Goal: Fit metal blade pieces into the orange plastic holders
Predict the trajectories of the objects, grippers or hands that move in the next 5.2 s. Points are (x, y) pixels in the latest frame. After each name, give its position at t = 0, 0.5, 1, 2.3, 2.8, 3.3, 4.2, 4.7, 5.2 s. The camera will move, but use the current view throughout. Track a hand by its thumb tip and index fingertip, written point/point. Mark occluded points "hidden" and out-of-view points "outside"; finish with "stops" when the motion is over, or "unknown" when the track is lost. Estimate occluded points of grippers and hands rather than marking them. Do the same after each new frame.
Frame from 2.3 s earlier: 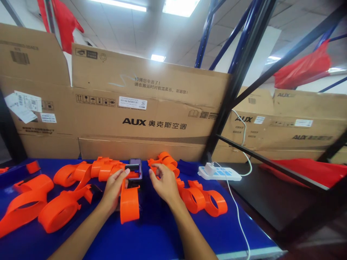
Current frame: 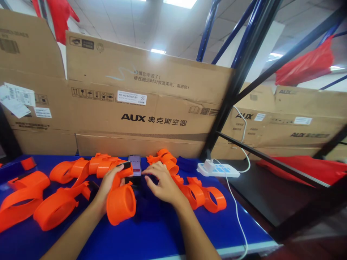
orange plastic tape holder: hidden (128, 210) (106, 192) hidden (100, 193) (116, 179) (224, 176) (222, 185) (220, 192)
orange plastic tape holder: (57, 207) (57, 207) (57, 207) (57, 207) (57, 207) (57, 207) (57, 207) (57, 207) (68, 216)
right hand: (145, 178)/(141, 175) (140, 179)/(136, 171) (142, 181)/(141, 177) (138, 189)/(137, 190) (120, 201)/(123, 200) (122, 195)/(124, 170) (221, 174)/(225, 173) unknown

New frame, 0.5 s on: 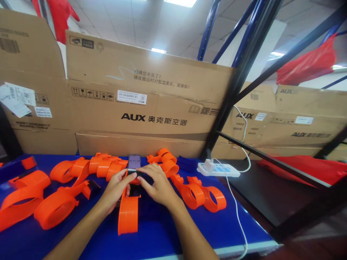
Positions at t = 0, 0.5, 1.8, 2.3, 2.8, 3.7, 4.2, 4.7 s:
orange plastic tape holder: (128, 209) (106, 191) hidden (100, 192) (116, 178) (224, 176) (222, 185) (220, 192)
orange plastic tape holder: (57, 207) (57, 207) (57, 207) (57, 207) (57, 207) (57, 207) (57, 207) (68, 215)
left hand: (137, 173)/(136, 174) (114, 160)/(115, 162) unknown
right hand: (140, 178)/(136, 170) (142, 180)/(141, 177) (138, 188)/(137, 189) (120, 201)/(123, 199) (122, 194)/(124, 169) (222, 174)/(225, 173) unknown

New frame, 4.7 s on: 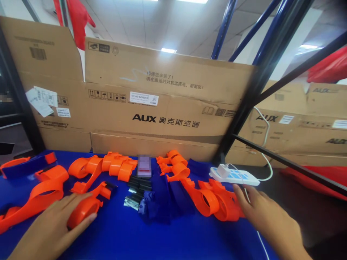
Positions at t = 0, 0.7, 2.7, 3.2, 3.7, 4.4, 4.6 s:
orange plastic tape holder: (85, 209) (119, 214) hidden (134, 187) (140, 195) (150, 205) (151, 205)
blue plastic strip: hidden (128, 187) (150, 177) (181, 189) hidden hidden hidden
left hand: (89, 217)/(93, 196) (123, 238)/(127, 225) unknown

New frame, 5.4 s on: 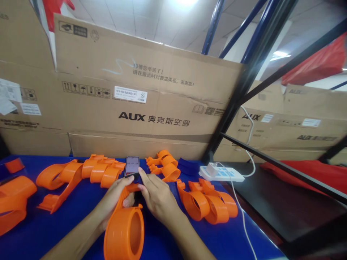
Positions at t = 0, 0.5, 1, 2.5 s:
orange plastic tape holder: (125, 225) (116, 225) (118, 207) (121, 219)
left hand: (134, 175)/(127, 201) (131, 175)/(132, 185) (125, 167)/(121, 178) (134, 174)/(136, 174)
right hand: (141, 185)/(138, 165) (150, 179)/(143, 177) (146, 190)/(144, 189) (143, 179)/(141, 173)

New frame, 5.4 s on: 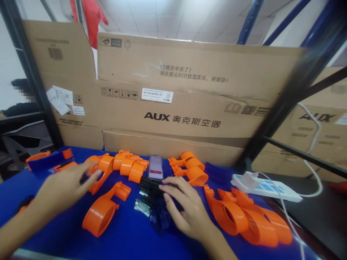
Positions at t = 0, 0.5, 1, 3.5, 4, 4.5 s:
orange plastic tape holder: (43, 159) (44, 160) (64, 153) hidden (159, 199) (173, 211)
blue plastic strip: (48, 162) (60, 155) (73, 152) (204, 185) (200, 198) hidden
left hand: (96, 171)/(94, 163) (51, 163)/(47, 162) (68, 149)/(68, 146) unknown
right hand: (169, 194)/(160, 188) (169, 193)/(161, 187) (170, 194)/(161, 189) (206, 175)/(201, 171) (202, 181)/(198, 181) (171, 185)/(169, 168)

